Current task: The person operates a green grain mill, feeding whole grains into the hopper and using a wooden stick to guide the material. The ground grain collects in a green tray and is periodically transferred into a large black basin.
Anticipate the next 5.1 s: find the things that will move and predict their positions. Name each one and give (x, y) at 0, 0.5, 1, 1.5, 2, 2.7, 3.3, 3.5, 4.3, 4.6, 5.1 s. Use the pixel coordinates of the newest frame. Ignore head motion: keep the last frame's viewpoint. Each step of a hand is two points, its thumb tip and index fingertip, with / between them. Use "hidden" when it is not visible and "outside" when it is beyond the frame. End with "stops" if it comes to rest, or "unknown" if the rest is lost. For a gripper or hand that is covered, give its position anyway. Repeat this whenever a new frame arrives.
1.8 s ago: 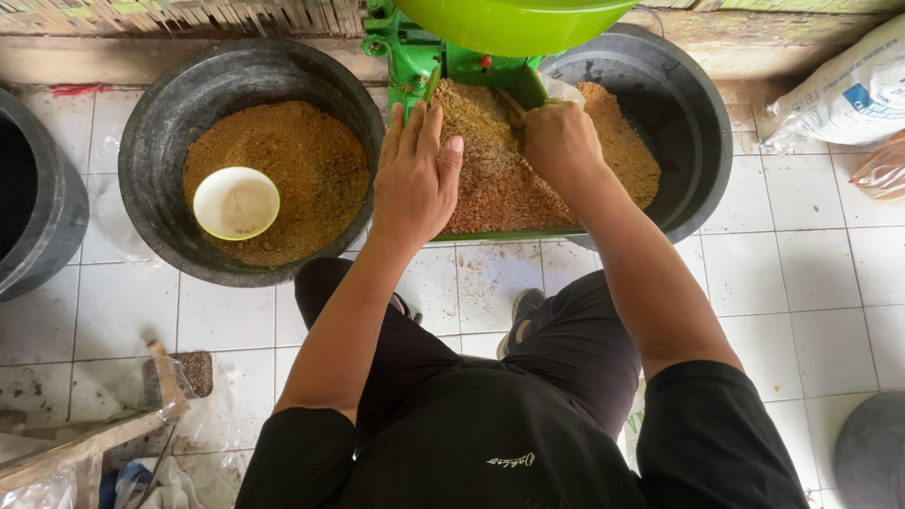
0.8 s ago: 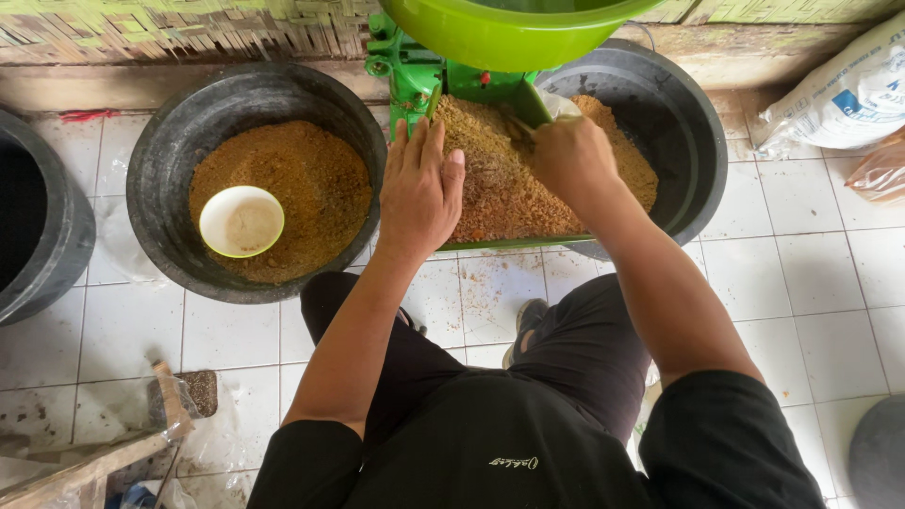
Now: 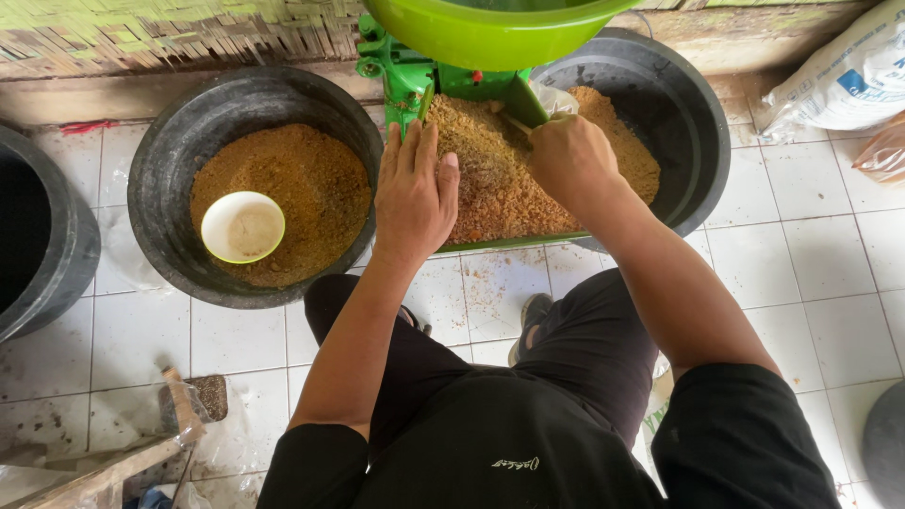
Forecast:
flat wooden stick: (520, 126) (521, 127) (517, 114) (508, 116) (525, 119) (543, 142) (516, 122) (512, 117) stops
right hand: (549, 150)/(541, 149) (549, 148)/(545, 151) (544, 142)/(533, 138) (540, 136)/(536, 139) (556, 137)/(552, 136) (572, 161)/(566, 164) (541, 150)/(543, 151) (540, 147)/(539, 148) (541, 144)/(538, 141) (538, 146)/(535, 147) (535, 146)/(530, 147)

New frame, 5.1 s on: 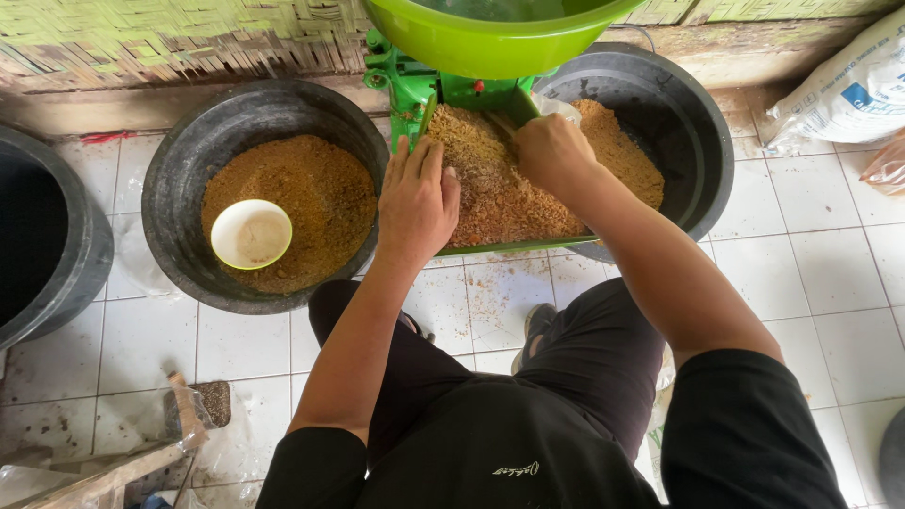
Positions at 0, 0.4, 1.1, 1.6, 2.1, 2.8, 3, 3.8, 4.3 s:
flat wooden stick: (506, 126) (543, 141) (518, 134) (530, 131) (507, 125) (524, 134) (538, 156) (503, 134) (502, 128)
right hand: (533, 155)/(529, 156) (581, 158)/(578, 165) (542, 165)/(542, 166) (559, 155)/(553, 155) (531, 160)/(533, 158) (546, 153)/(551, 158) (569, 163)/(568, 172) (530, 162)/(530, 165) (525, 155)/(527, 155)

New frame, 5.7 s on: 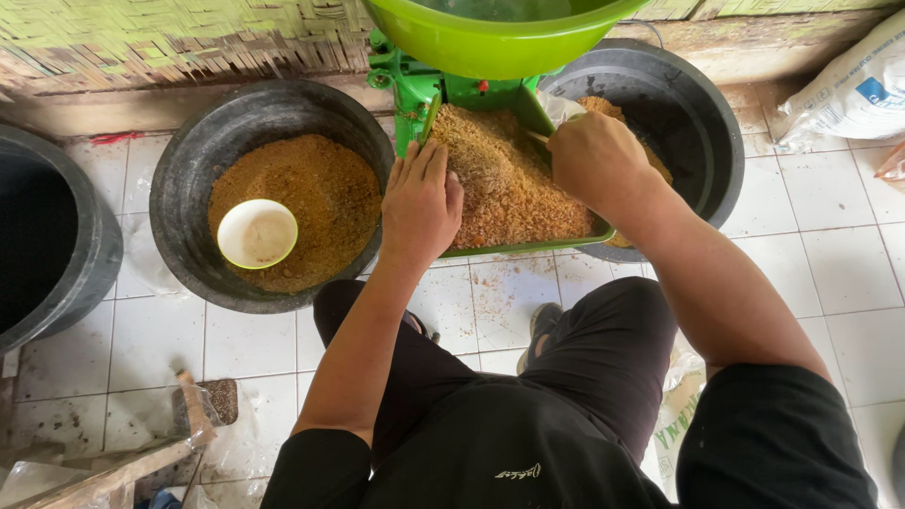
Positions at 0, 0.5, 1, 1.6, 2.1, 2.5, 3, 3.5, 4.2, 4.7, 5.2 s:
flat wooden stick: (540, 137) (518, 134) (518, 125) (521, 128) (510, 120) (558, 157) (554, 163) (520, 131) (502, 123) (499, 128) (528, 146)
right hand: (569, 155)/(565, 160) (548, 157)/(551, 161) (543, 154)/(548, 156) (548, 157)/(548, 156) (524, 151)/(534, 151) (594, 166)/(601, 182) (587, 187)/(587, 189) (549, 163)/(550, 167) (525, 150)/(526, 151) (529, 159)/(528, 161) (557, 170)/(558, 174)

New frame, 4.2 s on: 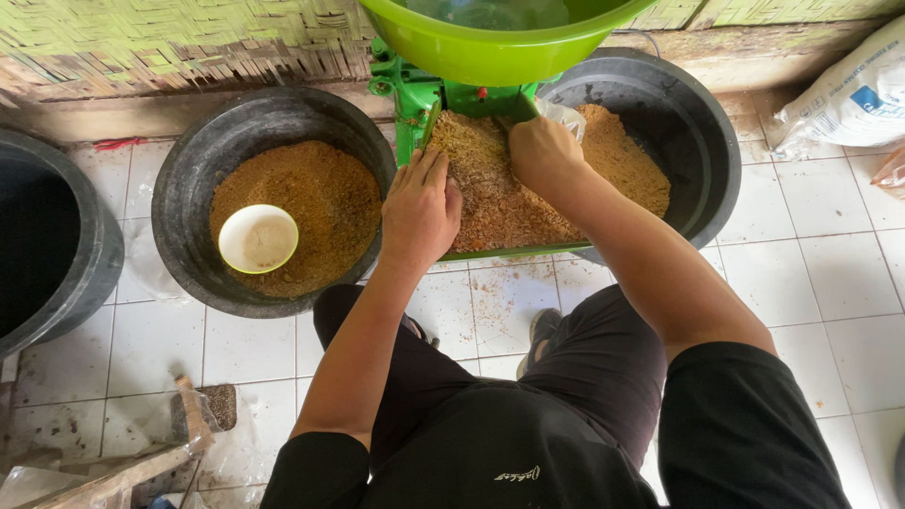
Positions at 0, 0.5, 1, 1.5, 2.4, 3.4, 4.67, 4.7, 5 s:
flat wooden stick: (503, 127) (500, 132) (528, 149) (516, 130) (499, 124) (543, 164) (502, 139) (499, 139) (499, 123)
right hand: (526, 153)/(526, 155) (529, 162)/(529, 165) (558, 173)/(558, 177) (538, 164)/(542, 164) (518, 152)/(519, 155) (577, 183)/(579, 189) (532, 162)/(533, 167) (533, 164)/(533, 168) (518, 146)/(518, 148)

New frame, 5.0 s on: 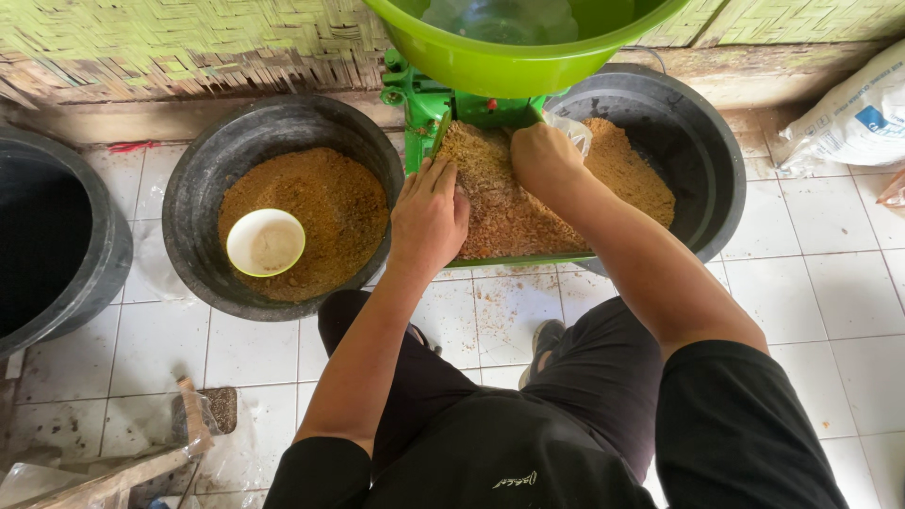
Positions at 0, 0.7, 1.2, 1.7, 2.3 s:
flat wooden stick: (509, 133) (515, 136) (518, 133) (547, 191) (670, 208)
left hand: (456, 192)/(449, 166) (456, 193)/(451, 166) (434, 206)/(433, 179) (445, 222)/(441, 194) (453, 182)/(434, 162)
right hand: (528, 156)/(527, 158) (531, 174)/(533, 173) (499, 183)/(501, 182) (567, 211)/(569, 203) (676, 243)/(665, 242)

